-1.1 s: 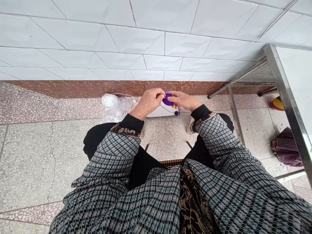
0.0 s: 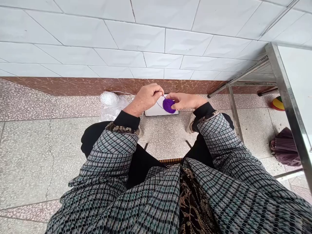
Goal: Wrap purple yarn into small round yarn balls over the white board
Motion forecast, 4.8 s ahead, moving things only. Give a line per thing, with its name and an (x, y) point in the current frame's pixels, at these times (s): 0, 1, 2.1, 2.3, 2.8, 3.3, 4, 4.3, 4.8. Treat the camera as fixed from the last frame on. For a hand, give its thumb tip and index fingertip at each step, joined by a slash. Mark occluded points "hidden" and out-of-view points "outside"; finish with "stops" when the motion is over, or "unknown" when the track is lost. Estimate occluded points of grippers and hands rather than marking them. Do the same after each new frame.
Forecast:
large purple yarn ball: (169, 105) (179, 81) (171, 106) (173, 89) (170, 104) (175, 88) (176, 97) (174, 97) (178, 81)
tiny purple yarn ball: (172, 112) (164, 112) hidden hidden (160, 113) stops
left hand: (161, 93)/(162, 97) (168, 104)/(168, 108) (162, 95)/(164, 99) (167, 102)/(167, 106) (162, 93)/(163, 96) (171, 105)/(171, 109) (159, 107)/(160, 107) (168, 96)/(174, 96) (173, 98)/(170, 103)
right hand: (171, 111)/(166, 104) (172, 80)/(177, 79) (173, 111)/(167, 104) (171, 91)/(172, 86) (167, 106)/(168, 100) (171, 89)/(176, 85) (177, 99)/(170, 92) (175, 99)/(169, 94) (174, 81)/(176, 78)

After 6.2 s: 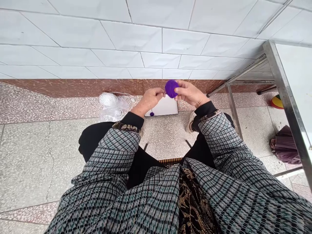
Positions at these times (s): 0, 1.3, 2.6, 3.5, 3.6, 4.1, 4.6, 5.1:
large purple yarn ball: (172, 89) (173, 91) (169, 105) (174, 86) (174, 83) (168, 104) (173, 87) (169, 104)
tiny purple yarn ball: (152, 114) hidden (146, 111) hidden hidden hidden (166, 110) (169, 112)
left hand: (163, 96)/(165, 99) (166, 103)/(167, 107) (162, 96)/(164, 98) (163, 99)/(164, 103) (167, 106)/(167, 110) (161, 95)/(163, 98) (168, 107)/(168, 111) (163, 94)/(165, 97)
right hand: (168, 91)/(168, 87) (169, 93)/(173, 88) (169, 110)/(165, 102) (170, 90)/(170, 82) (170, 85)/(173, 79) (166, 107)/(167, 100) (169, 87)/(174, 84) (170, 105)/(166, 98)

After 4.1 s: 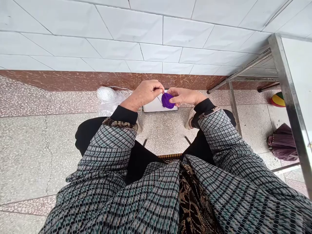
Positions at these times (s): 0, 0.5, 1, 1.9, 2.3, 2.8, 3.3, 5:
large purple yarn ball: (168, 100) (174, 82) (169, 99) (168, 97) (174, 79) (169, 96) (172, 87) (176, 55)
left hand: (161, 90)/(163, 93) (168, 103)/(168, 107) (163, 89)/(165, 92) (158, 85)/(162, 88) (169, 102)/(170, 106) (159, 87)/(161, 90) (165, 97)/(166, 101) (162, 84)/(161, 89)
right hand: (166, 103)/(167, 96) (169, 82)/(175, 79) (170, 100)/(167, 93) (164, 100)/(164, 95) (167, 78)/(172, 76) (166, 95)/(164, 93) (167, 90)/(171, 84) (173, 53)/(177, 52)

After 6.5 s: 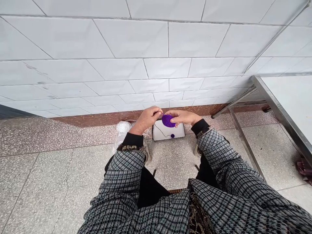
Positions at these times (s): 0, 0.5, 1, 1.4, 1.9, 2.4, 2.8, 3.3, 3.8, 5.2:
large purple yarn ball: (169, 120) (174, 107) (170, 118) (174, 106) (173, 126) (178, 105) (176, 115) (174, 114) (174, 119) (174, 109)
left hand: (160, 113)/(161, 116) (171, 122)/(171, 126) (161, 112)/(162, 115) (171, 122)/(172, 125) (161, 113)/(163, 116) (165, 125)/(165, 128) (167, 122)/(168, 126) (165, 116)/(166, 119) (166, 117)/(168, 120) (171, 120)/(172, 124)
right hand: (168, 123)/(165, 117) (170, 108)/(174, 104) (171, 119)/(165, 114) (171, 108)/(175, 103) (178, 129)/(168, 123) (180, 107)/(175, 100) (175, 118)/(174, 112) (175, 116)/(171, 111) (174, 122)/(172, 116) (171, 111)/(173, 106)

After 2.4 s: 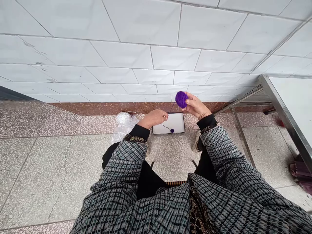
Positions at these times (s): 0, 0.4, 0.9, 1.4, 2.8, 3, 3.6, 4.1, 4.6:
large purple yarn ball: (181, 99) (178, 110) (176, 108) (175, 113) (176, 103) (178, 104) (178, 115) (178, 105) (190, 80)
tiny purple yarn ball: (172, 131) (172, 131) (172, 131) (168, 129) hidden hidden (166, 126) (167, 134) (167, 134)
left hand: (166, 119)/(166, 123) (168, 117)/(169, 120) (167, 110)/(168, 113) (168, 111)/(169, 114) (172, 115)/(173, 118) (173, 119)/(174, 123) (169, 108)/(165, 112) (167, 105)/(171, 92) (179, 105)/(179, 110)
right hand: (183, 101)/(179, 95) (176, 113)/(176, 106) (177, 111)/(173, 105) (175, 117)/(173, 111) (173, 106)/(175, 101) (174, 105)/(179, 101) (180, 118)/(171, 113) (181, 105)/(172, 96) (185, 81)/(190, 71)

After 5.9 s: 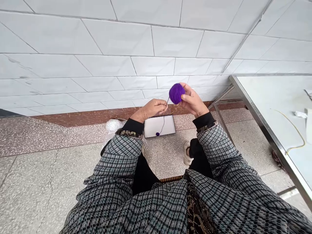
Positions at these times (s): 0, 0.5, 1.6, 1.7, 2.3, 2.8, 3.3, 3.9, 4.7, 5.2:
large purple yarn ball: (176, 94) (174, 107) (187, 84) (187, 84) (174, 90) (174, 103) (171, 103) (170, 110) (170, 110) (173, 93)
tiny purple yarn ball: (157, 134) (155, 130) (159, 126) (160, 127) (161, 130) (162, 130) (160, 133) (168, 132) (166, 125) (152, 128)
left hand: (164, 109)/(163, 112) (167, 115)/(164, 118) (171, 104)/(171, 104) (170, 101)/(168, 103) (171, 103)/(171, 102) (166, 109)/(166, 113) (164, 107)/(164, 111) (160, 105)/(159, 108) (164, 109)/(164, 113) (165, 112)/(163, 116)
right hand: (178, 96)/(176, 87) (173, 110)/(173, 102) (188, 78)/(180, 77) (186, 77)/(179, 78) (174, 88)/(171, 86) (171, 105)/(173, 98) (170, 103)/(169, 97) (169, 111)/(166, 106) (168, 111)/(170, 106) (170, 92)/(173, 89)

